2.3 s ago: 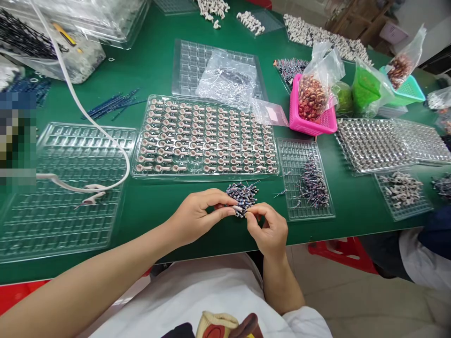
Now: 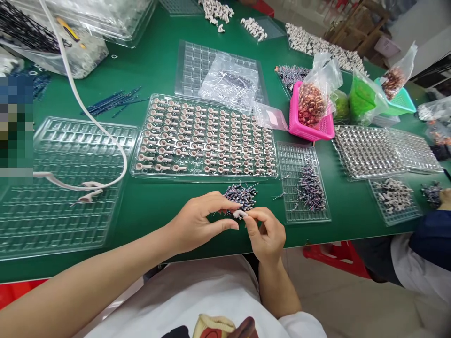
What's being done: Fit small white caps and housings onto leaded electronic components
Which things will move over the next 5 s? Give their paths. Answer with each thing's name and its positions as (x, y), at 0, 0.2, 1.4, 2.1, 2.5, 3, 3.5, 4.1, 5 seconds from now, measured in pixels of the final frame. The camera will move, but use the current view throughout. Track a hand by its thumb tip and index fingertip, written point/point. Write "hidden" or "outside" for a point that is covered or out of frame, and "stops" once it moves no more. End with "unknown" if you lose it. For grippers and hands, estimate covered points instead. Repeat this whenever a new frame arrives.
thin leaded component: hidden hidden hidden hidden hidden hidden hidden (249, 218) (236, 227)
left hand: (238, 222)/(242, 210) (236, 219)/(239, 209) (230, 216)/(231, 222) (240, 224)/(242, 222) (236, 220)/(237, 220) (236, 221)/(237, 221) (237, 221)/(238, 221) (235, 210)/(234, 207) (236, 224)/(229, 232)
right hand: (247, 218)/(245, 217) (251, 215)/(249, 217) (251, 214)/(249, 222) (245, 222)/(245, 226) (243, 223)/(241, 222) (245, 224)/(244, 223) (246, 224)/(245, 223) (254, 220)/(253, 219) (241, 231)/(240, 229)

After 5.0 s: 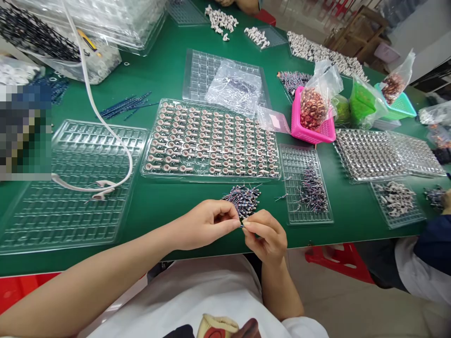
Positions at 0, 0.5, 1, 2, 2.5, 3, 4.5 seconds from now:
white plastic housing: hidden hidden hidden hidden hidden (233, 203) (239, 213)
thin leaded component: (242, 225) (242, 224) (244, 226) (245, 220) (258, 214) (259, 214) (249, 217)
left hand: (242, 222)/(235, 230) (233, 219)/(227, 226) (239, 227)/(242, 232) (232, 217)/(236, 225) (229, 211)/(230, 221) (231, 204)/(236, 206) (242, 218)/(241, 212)
right hand: (246, 229)/(245, 227) (252, 226)/(253, 226) (246, 227)/(247, 227) (254, 219)/(254, 224) (263, 216)/(263, 220) (264, 215)/(264, 217) (253, 219)/(254, 221)

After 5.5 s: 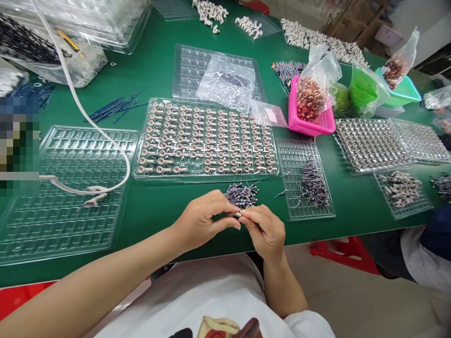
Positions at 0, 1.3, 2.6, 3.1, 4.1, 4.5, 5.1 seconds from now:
white plastic housing: (237, 215) (242, 211) (245, 212) (239, 219) hidden hidden (96, 219)
white plastic housing: (180, 170) (180, 170) (180, 170) hidden hidden hidden (226, 197)
left hand: (242, 223)/(240, 214) (235, 213)/(239, 213) (232, 212)/(237, 214) (241, 220)/(240, 213) (170, 174)/(168, 173) (179, 166)/(175, 173) (229, 194)/(232, 183)
right hand: (244, 219)/(241, 215) (250, 215)/(250, 221) (254, 214)/(254, 221) (247, 218)/(247, 217) (246, 221)/(243, 212) (265, 223)/(262, 218) (248, 218)/(244, 219)

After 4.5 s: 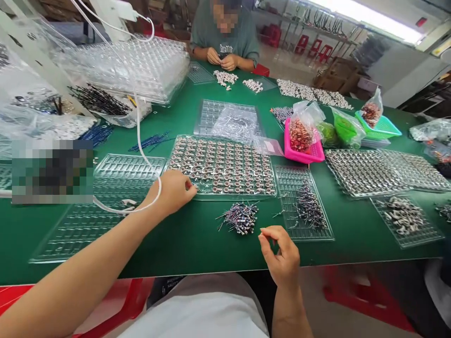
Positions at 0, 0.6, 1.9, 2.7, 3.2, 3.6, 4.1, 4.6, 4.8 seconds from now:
white plastic housing: hidden (229, 211) (233, 226) (226, 211) (226, 217) (229, 218) (232, 218) stops
thin leaded component: hidden hidden (241, 231) (250, 230) (222, 245) (230, 234) (254, 228) (250, 230) (250, 231)
left hand: (192, 186)/(188, 192) (231, 209)/(235, 201) (238, 226)/(231, 234) (223, 217)/(233, 209) (232, 211)/(234, 211) (237, 223)/(243, 220) (237, 220)/(237, 220) stops
right hand: (263, 239)/(260, 233) (248, 235)/(244, 235) (247, 235)/(245, 234) (255, 233)/(255, 234) (235, 251)/(232, 246) (238, 242)/(238, 238) (257, 233)/(258, 233) (254, 233)/(253, 236) (253, 233)/(252, 235)

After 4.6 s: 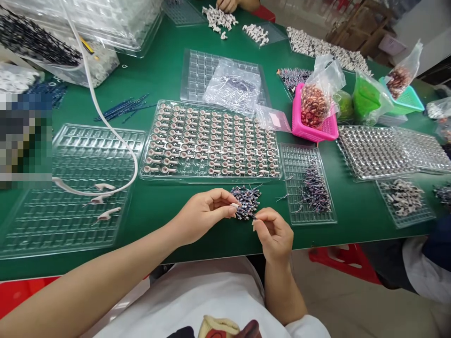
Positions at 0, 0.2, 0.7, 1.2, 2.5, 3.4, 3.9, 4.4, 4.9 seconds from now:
white plastic housing: (234, 206) (235, 207) (235, 206) (239, 208) (242, 214) (243, 219) (243, 218) (243, 221) (244, 223)
left hand: (240, 208)/(238, 207) (240, 209)/(240, 206) (240, 209)/(240, 206) (238, 208)/(241, 207) (237, 214)/(245, 211) (240, 219)/(246, 217) (240, 220)/(246, 216) (240, 221)/(247, 218) (240, 222)/(247, 220)
right hand: (256, 221)/(256, 223) (256, 220)/(254, 222) (255, 219)/(255, 222) (254, 219)/(252, 221) (250, 218)/(247, 218) (249, 224)/(247, 219) (249, 225)/(247, 220) (248, 228)/(249, 223) (247, 229)/(248, 225)

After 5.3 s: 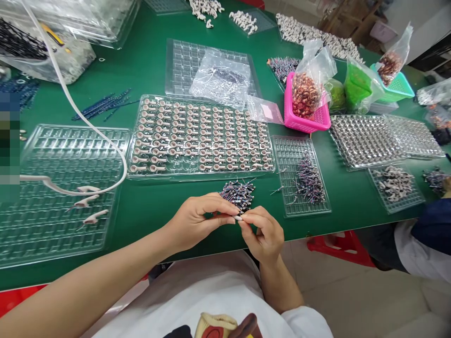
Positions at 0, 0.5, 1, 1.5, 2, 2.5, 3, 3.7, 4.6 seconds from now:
left hand: (235, 219)/(241, 217) (233, 219)/(241, 216) (236, 215)/(237, 213) (236, 217)/(239, 214) (234, 217)/(237, 214) (235, 219)/(238, 217) (236, 221)/(238, 213) (230, 211)/(233, 213) (122, 183)/(121, 173)
right hand: (242, 223)/(242, 220) (242, 222)/(242, 220) (243, 221)/(243, 214) (242, 221)/(242, 214) (242, 220)/(242, 217) (242, 223)/(242, 220) (243, 220)/(241, 218) stops

